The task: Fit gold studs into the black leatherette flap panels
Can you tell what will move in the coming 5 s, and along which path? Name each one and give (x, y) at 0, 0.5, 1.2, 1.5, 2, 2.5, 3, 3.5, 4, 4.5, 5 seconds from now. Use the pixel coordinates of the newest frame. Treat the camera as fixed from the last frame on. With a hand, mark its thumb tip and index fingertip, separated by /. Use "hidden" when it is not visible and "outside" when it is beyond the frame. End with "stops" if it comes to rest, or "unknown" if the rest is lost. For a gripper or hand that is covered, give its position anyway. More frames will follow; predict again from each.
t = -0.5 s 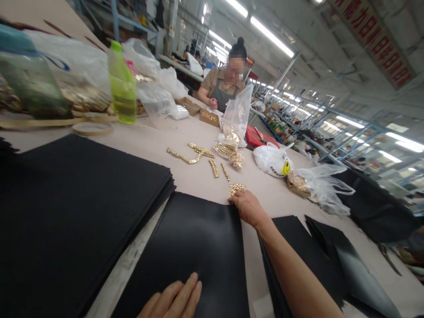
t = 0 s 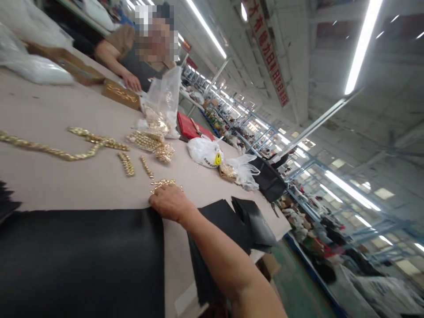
black leatherette flap panel: (83, 269) (83, 269) (83, 269) (83, 269) (83, 269) outside (220, 250) (215, 257) stops
small gold stud: hidden (158, 213) outside outside outside outside (212, 249) (218, 254) stops
right hand: (154, 202)/(154, 203) (150, 224)/(148, 224) outside outside outside (151, 286)/(161, 251) (247, 251)/(249, 234) unknown

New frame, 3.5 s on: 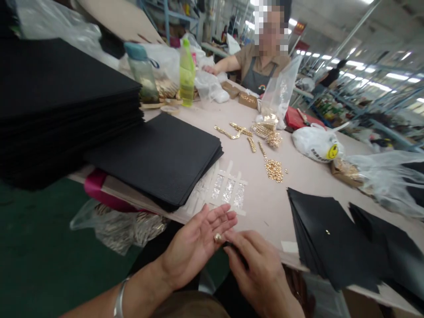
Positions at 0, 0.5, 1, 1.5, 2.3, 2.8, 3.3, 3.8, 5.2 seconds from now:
black leatherette flap panel: (159, 155) (159, 155) (159, 155) (159, 155) (159, 155) (159, 155) (159, 155) (159, 155) (172, 212)
gold stud backing piece: (218, 238) (209, 234) (211, 231) (208, 231) (208, 233) (208, 233) (196, 237) (170, 230) (189, 211)
left hand: (206, 204)/(230, 207) (211, 225)/(217, 216) (214, 237)/(219, 227) (211, 234)/(217, 226) (210, 237)/(216, 227) (208, 236)/(216, 230) (205, 242)/(213, 227) (175, 230)/(183, 223) (156, 224)/(164, 225)
right hand: (233, 249)/(225, 239) (216, 239)/(211, 236) (221, 236)/(212, 231) (219, 235)/(208, 229) (216, 240)/(207, 233) (215, 239)/(207, 235) (204, 242)/(197, 239) (173, 232)/(172, 244) (190, 206)/(191, 212)

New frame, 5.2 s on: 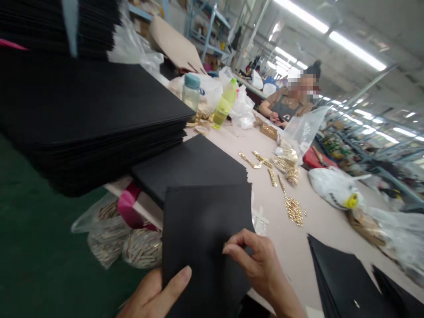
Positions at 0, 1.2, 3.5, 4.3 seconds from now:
black leatherette flap panel: (207, 247) (252, 265) (259, 247) (259, 247)
small gold stud: hidden hidden (305, 221) (268, 264)
gold stud backing piece: (225, 250) (245, 258) hidden hidden
left hand: (191, 260)/(192, 259) (235, 260)/(228, 279) (244, 293)/(266, 274) (256, 299)/(269, 276)
right hand: (226, 245)/(226, 252) (247, 259)/(245, 259) (308, 222)/(305, 223) (270, 266)/(265, 270)

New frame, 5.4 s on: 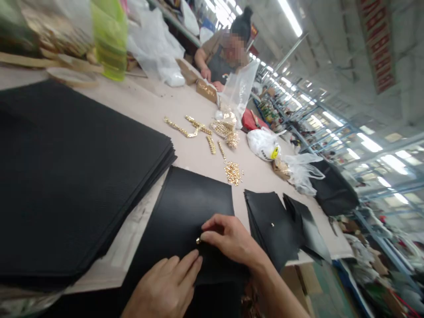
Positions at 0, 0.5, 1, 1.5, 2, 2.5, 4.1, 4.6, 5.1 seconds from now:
black leatherette flap panel: (189, 228) (216, 266) (275, 239) (275, 228) stops
black leatherette flap panel: (70, 172) (70, 172) (70, 172) (70, 172) (70, 172) (30, 219) hidden (183, 229) (183, 229)
small gold stud: (198, 240) (214, 277) (266, 233) (272, 231) stops
right hand: (207, 235)/(206, 233) (269, 278)/(256, 265) (307, 254)/(300, 245) (217, 295)/(206, 287) (129, 281)/(110, 289) (6, 245)/(3, 256) unknown

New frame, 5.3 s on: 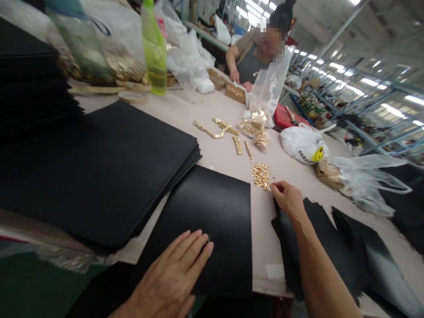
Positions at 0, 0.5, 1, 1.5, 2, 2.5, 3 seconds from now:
black leatherette flap panel: (205, 230) (205, 230) (205, 230) (208, 225) (290, 258) (306, 240) (309, 247)
stack of studded black panels: (319, 250) (319, 250) (319, 250) (319, 250) (319, 250) (319, 250) (294, 246)
small gold stud: (270, 186) (207, 244) (204, 239) (209, 239) (296, 268) (307, 242) (313, 239)
left hand: (180, 287)/(214, 249) (185, 286)/(209, 255) (192, 278)/(209, 253) (182, 269)/(210, 260) unknown
right hand: (271, 186)/(270, 188) (211, 243)/(209, 249) (208, 239)/(211, 241) (237, 220)/(241, 209) (352, 279)/(348, 253) (345, 305)/(342, 289) (357, 314)/(344, 296)

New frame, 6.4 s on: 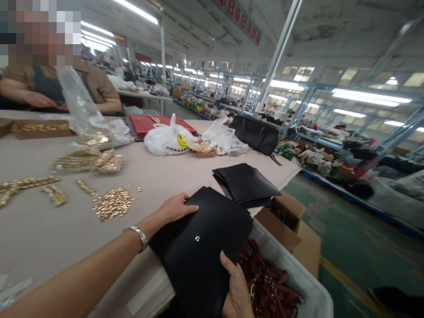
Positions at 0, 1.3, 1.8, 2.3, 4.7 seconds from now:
black leatherette flap panel: (200, 240) hidden (245, 180) (246, 183) (151, 230)
stack of studded black panels: (200, 246) hidden (242, 184) (243, 187) (149, 236)
small gold stud: (197, 238) hidden (243, 174) (246, 177) hidden
left hand: (195, 204)/(190, 200) (183, 207)/(183, 211) (233, 188)/(221, 178) (242, 194)/(226, 180) unknown

